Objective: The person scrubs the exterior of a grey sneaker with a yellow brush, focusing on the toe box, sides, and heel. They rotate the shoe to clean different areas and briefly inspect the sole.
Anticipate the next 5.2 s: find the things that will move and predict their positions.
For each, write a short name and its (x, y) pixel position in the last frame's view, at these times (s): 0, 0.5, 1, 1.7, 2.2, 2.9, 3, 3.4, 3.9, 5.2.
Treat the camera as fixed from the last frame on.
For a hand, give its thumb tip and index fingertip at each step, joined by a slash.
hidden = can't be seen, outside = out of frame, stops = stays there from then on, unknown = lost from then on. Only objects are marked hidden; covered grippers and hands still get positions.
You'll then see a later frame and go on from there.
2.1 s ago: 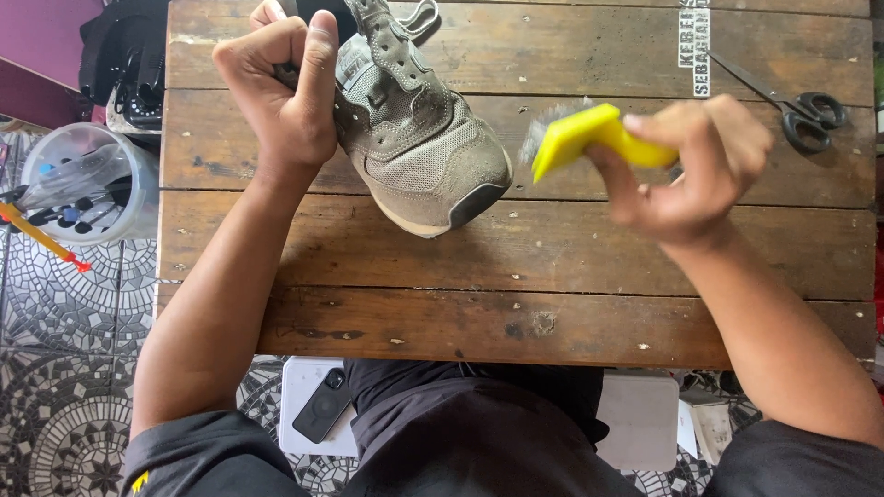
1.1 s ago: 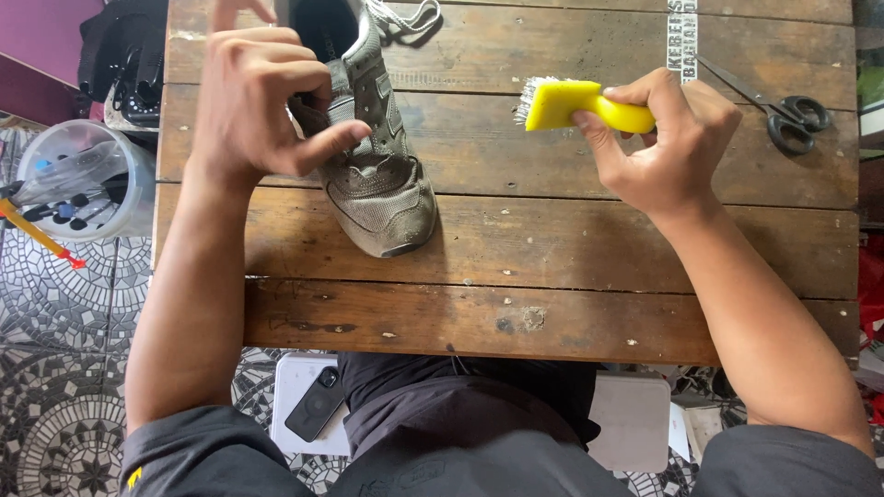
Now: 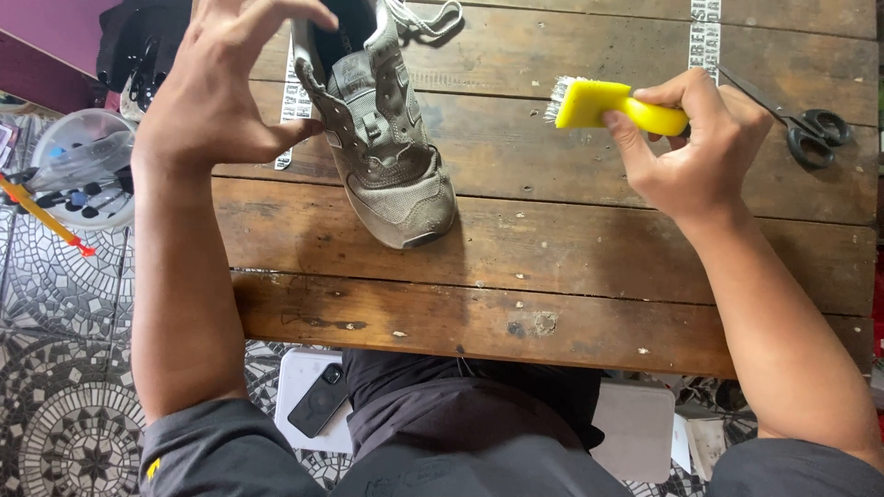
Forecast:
grey sneaker: (376, 124) (421, 85) (445, 153) (477, 160) (473, 162) (469, 154) (464, 154) (468, 154) (467, 155) (458, 143)
yellow scrub brush: (610, 105) (680, 58) (677, 74) (523, 227) (656, 114) (643, 103) (652, 92) (461, 236) (618, 136) (530, 173)
left hand: (313, 125)/(328, 27) (431, 135)/(362, 137) (430, 124)/(360, 156) (454, 170)/(395, 198) (445, 155)/(381, 184) (449, 150)/(390, 188) (437, 139)/(377, 178) (443, 147)/(384, 179) (451, 156)/(390, 178) (444, 136)/(381, 158)
right hand: (607, 110)/(645, 103) (677, 66)/(717, 66) (696, 89)/(724, 78) (539, 215)/(555, 216) (674, 118)/(700, 107) (652, 102)/(670, 97) (658, 96)/(689, 91) (480, 244)/(502, 231) (628, 136)/(650, 120) (552, 177)/(584, 176)

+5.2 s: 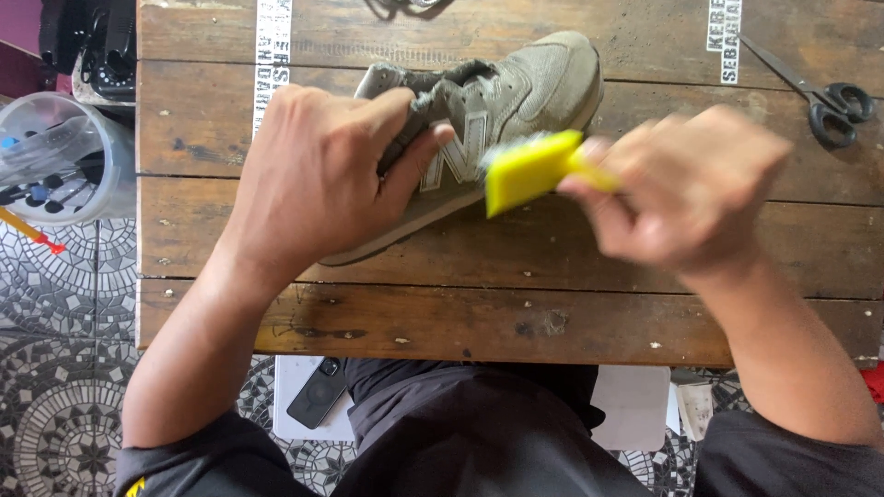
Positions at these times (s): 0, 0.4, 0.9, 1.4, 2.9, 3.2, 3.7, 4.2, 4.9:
grey sneaker: (463, 138) (446, 137) (440, 128) (433, 95) (505, 107) (509, 107) (506, 116) (503, 132) (506, 129)
yellow scrub brush: (543, 168) (631, 83) (645, 60) (550, 141) (633, 56) (594, 136) (584, 121) (698, 37) (684, 15)
left hand: (447, 130)/(376, 158) (455, 171)/(335, 150) (434, 145)/(353, 140) (444, 119)/(347, 127) (470, 151)/(401, 181) (462, 157)/(399, 185) (459, 170)/(389, 191) stops
right hand: (569, 175)/(603, 170) (644, 98)/(684, 80) (652, 80)/(691, 63) (567, 155)/(599, 135) (647, 65)/(676, 49) (619, 154)/(646, 132) (616, 125)/(628, 104) (717, 71)/(749, 58) (698, 29)/(724, 13)

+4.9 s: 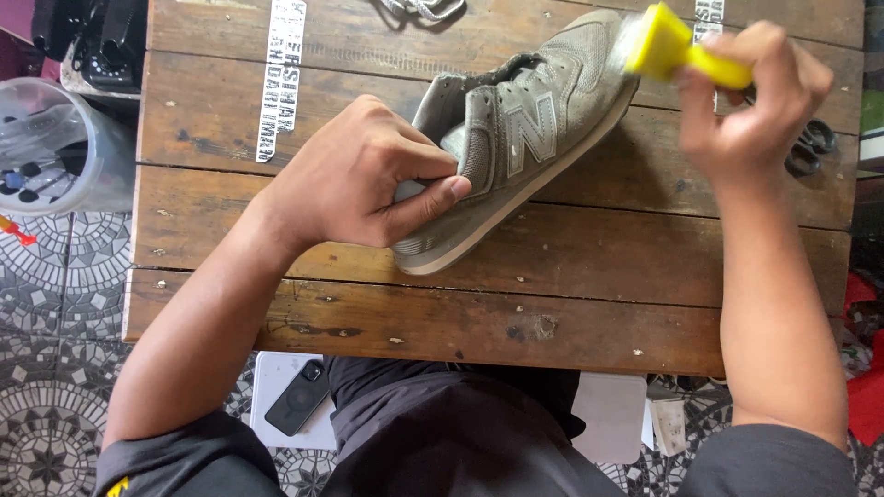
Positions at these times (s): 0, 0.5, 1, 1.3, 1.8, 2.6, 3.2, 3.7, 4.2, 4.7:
grey sneaker: (514, 141) (502, 140) (488, 139) (490, 138) (505, 142) (503, 136) (505, 137) (508, 138) (503, 138) (486, 120)
yellow scrub brush: (673, 50) (597, 150) (611, 144) (614, 141) (668, 45) (630, 117) (632, 110) (662, 49) (680, 42) (663, 52)
left hand: (467, 180)/(394, 195) (461, 179)/(389, 195) (455, 176)/(383, 191) (460, 175)/(386, 194) (472, 190)/(387, 201) (468, 182)/(385, 196) (463, 176)/(377, 197) (473, 183)/(387, 207) (466, 169)/(386, 196) (433, 146)/(352, 163)
right hand: (685, 63)/(707, 50) (627, 151)/(646, 144) (626, 150)/(652, 133) (617, 164)/(648, 138) (668, 69)/(693, 66) (629, 137)/(661, 121) (631, 132)/(656, 126) (658, 70)/(680, 73) (676, 66)/(699, 65) (666, 70)/(687, 70)

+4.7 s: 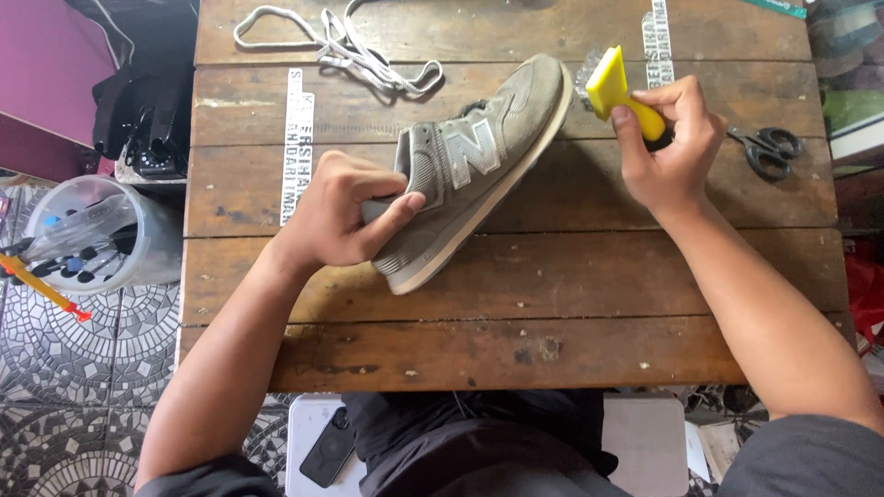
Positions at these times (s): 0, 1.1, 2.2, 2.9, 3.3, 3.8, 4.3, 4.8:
yellow scrub brush: (615, 92) (607, 80) (617, 86) (594, 72) (581, 91) (499, 205) (475, 226) (596, 65)
left hand: (421, 194)/(356, 216) (414, 194)/(353, 213) (421, 203)/(384, 219) (430, 208)/(380, 222) (438, 207)/(384, 226) (431, 203)/(381, 227) (432, 200)/(383, 231) (438, 208)/(375, 223)
right hand: (620, 107)/(640, 103) (608, 93)/(631, 91) (623, 93)/(647, 92) (605, 84)/(626, 80) (590, 103)/(611, 101) (510, 217)/(529, 209) (497, 231)/(506, 221) (599, 80)/(631, 74)

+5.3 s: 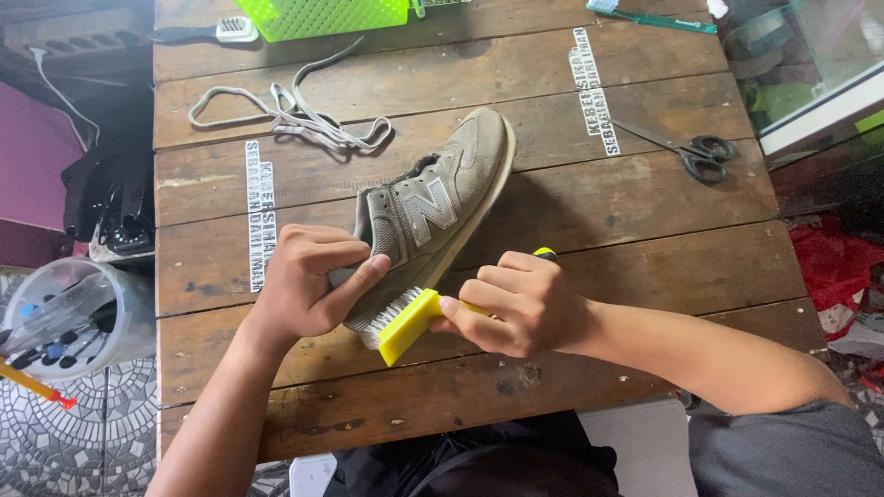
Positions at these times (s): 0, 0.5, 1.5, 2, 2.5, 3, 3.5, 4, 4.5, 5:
grey sneaker: (425, 221) (423, 228) (410, 222) (422, 230) (407, 228) (414, 230) (413, 230) (421, 229) (406, 249) (422, 224)
yellow scrub brush: (414, 322) (521, 127) (466, 192) (503, 184) (466, 188) (524, 123) (529, 78) (361, 377) (472, 200) (348, 354)
left hand: (381, 256)/(343, 293) (387, 258)/(344, 292) (361, 251)/(347, 287) (378, 258)/(349, 294) (366, 251)/(338, 291) (370, 254)/(344, 292) (367, 253)/(323, 284) (359, 261)/(340, 300) (312, 295)/(358, 294) (275, 293)/(371, 294)
right hand: (439, 317)/(448, 313) (529, 134)/(548, 130) (475, 202)/(495, 190) (505, 191)/(526, 184) (474, 195)/(489, 181) (527, 131)/(545, 127) (536, 84)/(563, 81) (392, 357)/(405, 361) (484, 207)/(506, 196) (386, 338)/(393, 340)

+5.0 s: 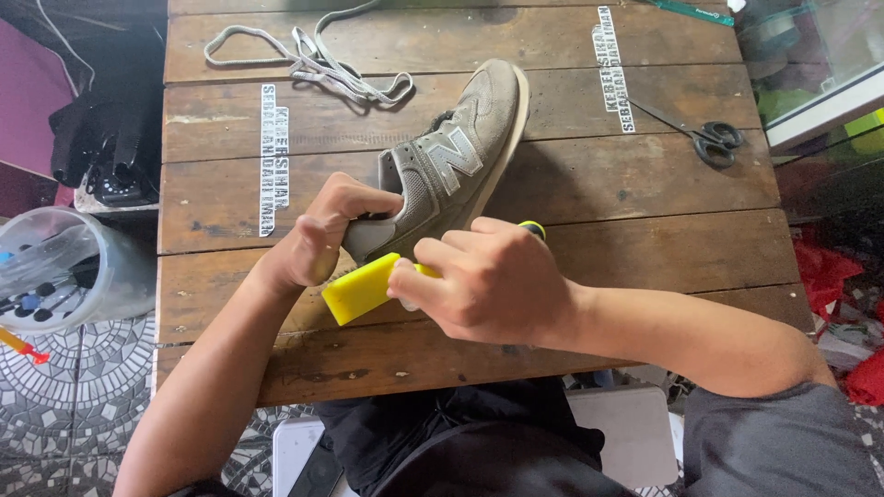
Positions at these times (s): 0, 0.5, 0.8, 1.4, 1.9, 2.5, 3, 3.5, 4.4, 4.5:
grey sneaker: (445, 168) (435, 186) (444, 196) (430, 188) (433, 181) (442, 176) (437, 172) (436, 186) stops
yellow scrub brush: (367, 287) (506, 136) (562, 97) (497, 153) (538, 83) (515, 56) (507, 82) (485, 147) (516, 40) (522, 31)
left hand: (296, 219)/(383, 242) (363, 252)/(346, 228) (415, 263)/(350, 244) (402, 226)/(348, 233) (406, 208)/(351, 229) (410, 214)/(354, 231) (408, 210)/(350, 228) (410, 216)/(361, 246) (402, 205)/(339, 226) (403, 208)/(337, 226)
right hand: (407, 274)/(414, 276) (514, 145)/(542, 134) (565, 106)/(597, 97) (511, 158)/(517, 137) (541, 97)/(559, 84) (522, 60)/(540, 49) (515, 88)/(528, 73) (493, 138)/(515, 135) (521, 45)/(538, 49) (528, 33)/(551, 37)

